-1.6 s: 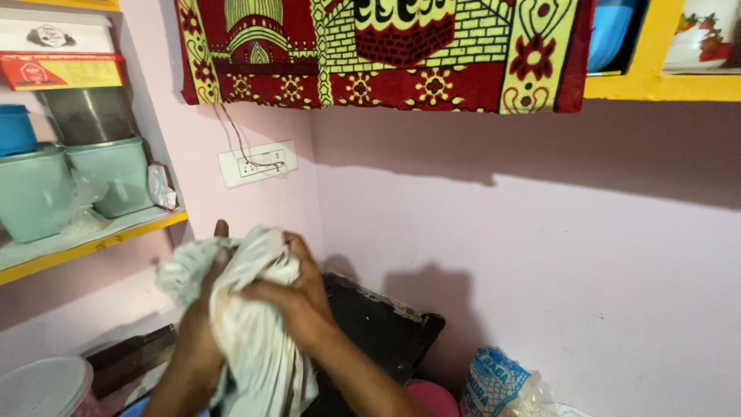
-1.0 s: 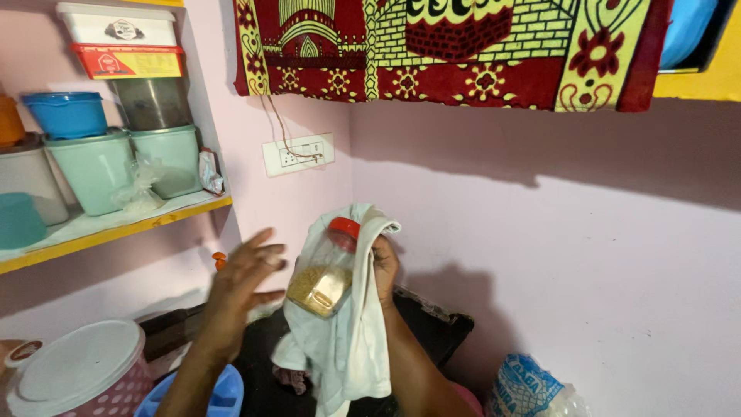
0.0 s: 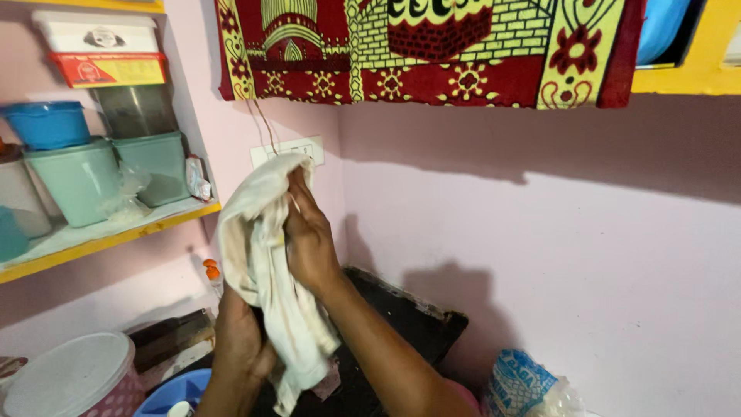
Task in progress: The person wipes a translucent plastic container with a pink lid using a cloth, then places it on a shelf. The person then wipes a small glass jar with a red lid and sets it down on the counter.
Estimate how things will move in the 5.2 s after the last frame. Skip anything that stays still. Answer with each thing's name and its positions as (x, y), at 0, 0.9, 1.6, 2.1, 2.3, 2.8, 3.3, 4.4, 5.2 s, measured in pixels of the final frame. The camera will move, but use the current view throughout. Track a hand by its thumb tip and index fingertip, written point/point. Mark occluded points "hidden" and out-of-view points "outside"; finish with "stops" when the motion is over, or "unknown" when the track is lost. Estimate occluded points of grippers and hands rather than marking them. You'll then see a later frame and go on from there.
small clear jar with red lid: (267, 261) (276, 243) (253, 245) (235, 240) (235, 236) (232, 247) (264, 255) (260, 256) (248, 254)
white cloth: (272, 272) (313, 300) (281, 294) (261, 316) (276, 297) (259, 330) (298, 315) (281, 337) (262, 333)
left hand: (235, 254)/(262, 230) (256, 249)/(262, 229) (275, 256)/(283, 250) (220, 239)/(247, 229) (225, 247)/(260, 242) (205, 232)/(248, 226) (240, 254)/(266, 242) (247, 248)/(264, 260) (279, 275)/(266, 253)
right hand: (293, 215)/(302, 184) (323, 245)/(319, 223) (298, 273)/(295, 244) (271, 295)/(266, 265) (281, 255)/(275, 234) (291, 306)/(281, 286) (301, 274)/(289, 259) (292, 271)/(296, 231) (269, 305)/(311, 236)

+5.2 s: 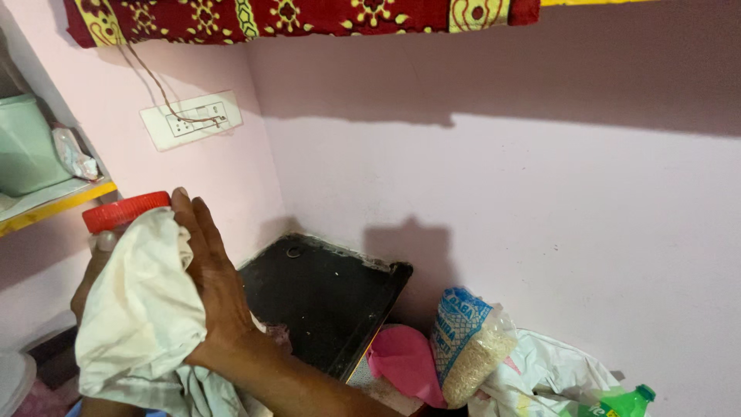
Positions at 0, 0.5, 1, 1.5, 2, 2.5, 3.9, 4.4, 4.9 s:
small clear jar with red lid: (125, 224) (197, 285) (199, 303) (184, 300) (172, 297) (224, 322) (241, 364) (243, 393) (237, 379)
white cloth: (141, 313) (275, 321) (287, 305) (205, 334) (225, 344) (278, 334) (263, 394) (316, 369) (267, 379)
left hand: (170, 243)/(154, 220) (224, 312)/(187, 246) (212, 319)/(202, 263) (212, 318)/(195, 286) (199, 304)/(177, 289) (248, 328)/(221, 305) (271, 382)/(255, 354) (273, 399)/(256, 371) (245, 398)/(213, 341)
right hand: (148, 279)/(192, 191) (209, 216)/(227, 192) (214, 214)/(227, 198) (191, 332)/(186, 257) (203, 322)/(188, 287) (263, 287)/(256, 277) (267, 391)/(250, 377) (260, 382)/(252, 369) (275, 352)/(261, 345)

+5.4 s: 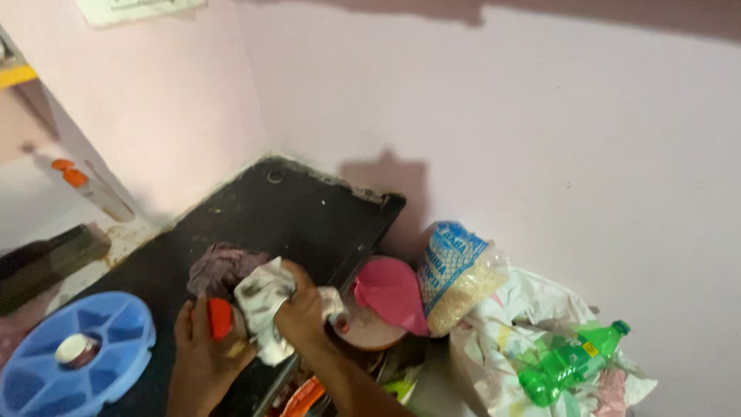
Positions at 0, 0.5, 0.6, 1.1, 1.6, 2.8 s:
small clear jar with red lid: (225, 323) (217, 305) (233, 278) (159, 222) (163, 239) hidden
white cloth: (269, 307) (260, 286) (285, 258) (248, 269) (236, 277) (199, 353)
left hand: (258, 343)/(206, 294) (291, 288)/(253, 256) (284, 282)/(250, 248) (215, 244)/(174, 188) (214, 268)/(167, 212) (148, 271)/(105, 240)
right hand: (274, 289)/(283, 262) (277, 279)/(268, 258) (288, 240)/(287, 214) (252, 234)/(184, 193) (228, 208)/(165, 169) (159, 292)/(64, 281)

